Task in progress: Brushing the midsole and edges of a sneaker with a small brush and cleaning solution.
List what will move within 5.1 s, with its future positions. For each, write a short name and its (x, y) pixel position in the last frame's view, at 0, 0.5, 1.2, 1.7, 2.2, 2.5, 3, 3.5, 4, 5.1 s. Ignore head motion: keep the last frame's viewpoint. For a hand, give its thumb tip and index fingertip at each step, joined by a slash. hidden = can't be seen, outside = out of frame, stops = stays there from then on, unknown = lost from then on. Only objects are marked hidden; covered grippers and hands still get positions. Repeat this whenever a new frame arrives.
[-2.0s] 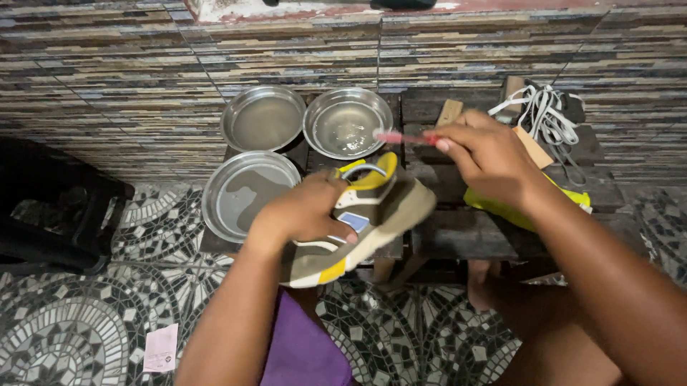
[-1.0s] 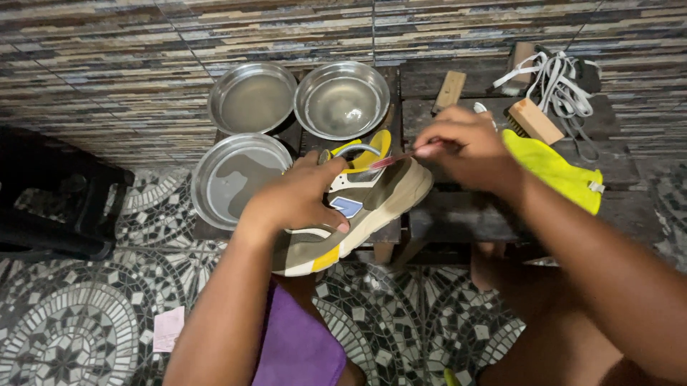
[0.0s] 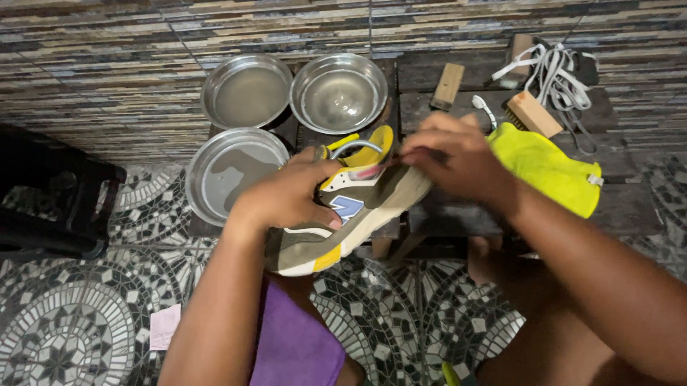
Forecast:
red toothbrush: (393, 162) (400, 163) (401, 164) (411, 162) (397, 168) (405, 156) (409, 146) (410, 144) (424, 131) (380, 165)
right hand: (403, 158)/(402, 152) (424, 152)/(423, 144) (415, 159)/(415, 151) (429, 154)/(427, 147) (412, 159)/(413, 155) (415, 150)/(414, 150) (423, 138)/(420, 138) (425, 138)/(426, 138) (432, 124)/(430, 125) (390, 158)/(385, 155)

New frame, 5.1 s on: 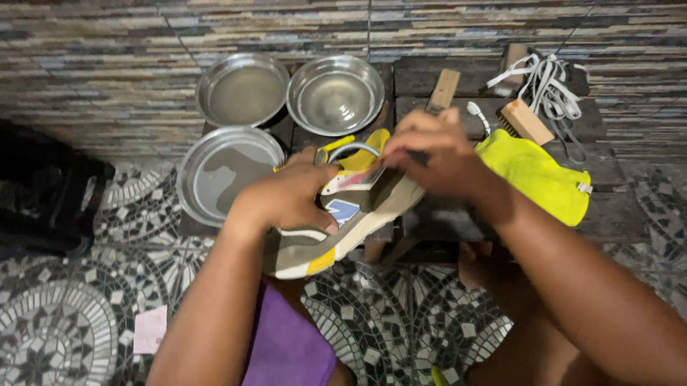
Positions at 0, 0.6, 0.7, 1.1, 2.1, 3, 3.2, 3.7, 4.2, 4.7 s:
red toothbrush: (376, 167) (377, 162) (384, 165) (391, 165) (374, 180) (372, 181) (405, 174) (401, 166) (409, 153) (415, 141)
right hand: (386, 160)/(381, 157) (387, 157)/(384, 152) (392, 160)/(389, 155) (405, 157)/(405, 154) (389, 183)/(386, 176) (392, 179)/(392, 173) (423, 173)/(423, 165) (420, 161)/(419, 160) (420, 146)/(424, 147) (424, 136)/(423, 133)

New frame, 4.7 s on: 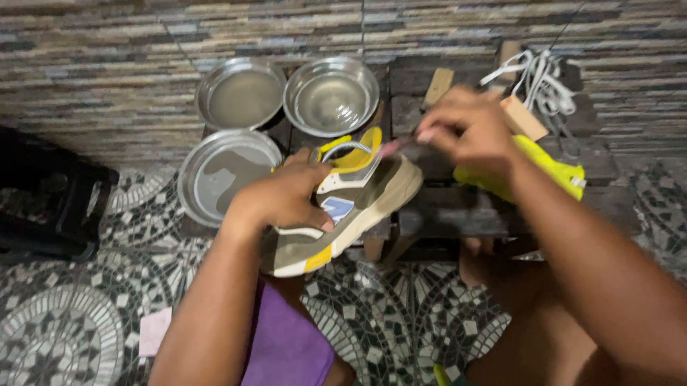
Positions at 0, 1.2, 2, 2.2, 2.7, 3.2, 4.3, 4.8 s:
red toothbrush: (411, 139) (385, 166) (392, 167) (366, 172) (382, 172) (388, 168) (386, 173) (411, 165)
right hand: (421, 135)/(419, 132) (392, 160)/(396, 159) (404, 163)/(406, 159) (376, 168)/(378, 159) (391, 168)/(395, 158) (399, 163)/(404, 154) (397, 169)/(397, 163) (422, 158)/(425, 151)

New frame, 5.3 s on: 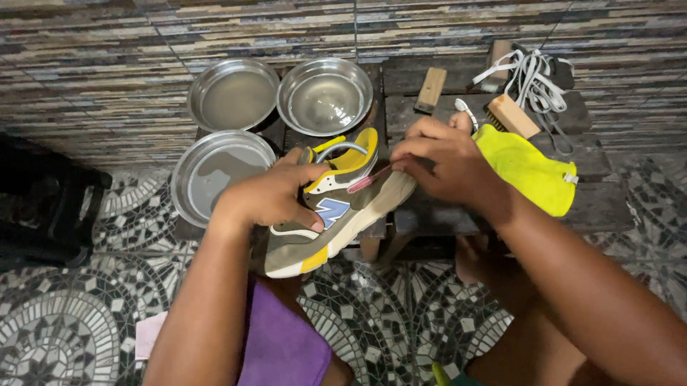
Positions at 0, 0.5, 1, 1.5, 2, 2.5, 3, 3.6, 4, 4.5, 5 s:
red toothbrush: (382, 172) (414, 129) (393, 142) (391, 146) (422, 97) (399, 115) (328, 123) stops
neon yellow cloth: (525, 170) (525, 170) (525, 170) (525, 170) (525, 170) (525, 170) (514, 177) (424, 155) (391, 160) (368, 157) (381, 158)
left hand: (325, 230)/(341, 162) (326, 230)/(343, 164) (330, 230)/(347, 167) (326, 233)/(346, 168) (321, 232)/(340, 167) (326, 231)/(345, 172) (325, 226)/(335, 178) (318, 221)/(330, 177) (321, 224)/(329, 181) (331, 229)/(335, 187) (325, 224)/(319, 193)
right hand: (399, 156)/(402, 156) (416, 130)/(417, 125) (398, 140)/(398, 139) (399, 144)/(402, 140) (435, 102)/(435, 96) (382, 124)/(388, 120) (464, 172)/(465, 139) (413, 162)/(429, 142) (332, 194)/(321, 166) (315, 204)/(304, 172) (324, 183)/(328, 156)

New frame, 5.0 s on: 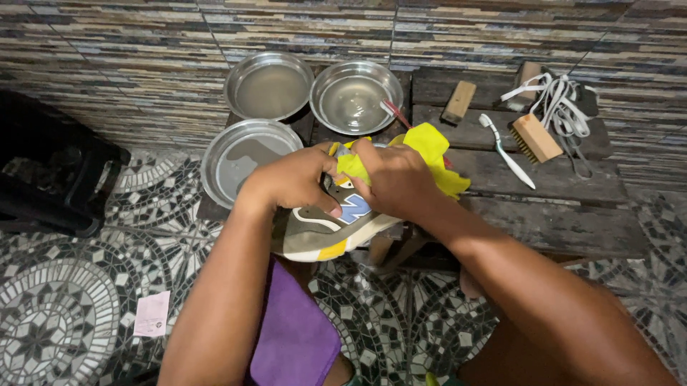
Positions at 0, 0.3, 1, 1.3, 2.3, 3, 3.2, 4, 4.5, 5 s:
neon yellow cloth: (413, 159) (406, 150) (398, 161) (402, 153) (410, 165) (412, 165) (413, 165) (413, 162) (441, 154) (544, 209)
left hand: (348, 218)/(344, 188) (345, 220)/(348, 193) (339, 214)/(338, 193) (343, 212)/(345, 198) (337, 206)/(349, 200) (338, 200)/(345, 187) (335, 199)/(344, 187) (337, 203)/(346, 192) (332, 207)/(335, 196) (358, 191)/(358, 187)
right hand: (349, 180)/(357, 154) (359, 153)/(372, 128) (359, 155)/(372, 133) (335, 199)/(340, 169) (331, 207)/(354, 184) (346, 183)/(362, 179) (349, 167)/(364, 171) (340, 189)/(360, 172) (436, 87)/(439, 114) (490, 170)/(521, 133)

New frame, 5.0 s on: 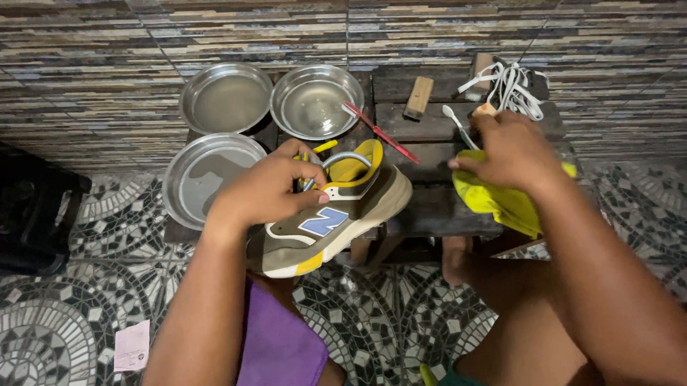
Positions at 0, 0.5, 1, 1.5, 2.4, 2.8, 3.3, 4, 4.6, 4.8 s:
olive, white and yellow sneaker: (330, 214) (320, 212) (321, 224) (317, 221) (319, 226) (316, 221) (313, 217) stops
red toothbrush: (381, 133) (381, 133) (381, 133) (381, 133) (381, 133) (379, 131) (371, 114) (352, 96) (361, 106) (359, 120)
neon yellow cloth: (505, 195) (515, 185) stops
left hand: (324, 198)/(324, 194) (317, 186)/(316, 182) (355, 200)/(350, 188) (333, 189)/(330, 193) (338, 210)/(336, 200) (335, 199)/(331, 189) (339, 192)/(336, 185) (331, 231)/(335, 184) stops
right hand: (451, 163)/(477, 123) (364, 196)/(381, 173) (362, 206)/(379, 183) (373, 227)/(372, 178) (372, 227)/(380, 205) (383, 148)/(392, 128) (379, 122)/(381, 117) (361, 100)/(361, 97) (370, 113)/(374, 124) (368, 130)/(373, 144)

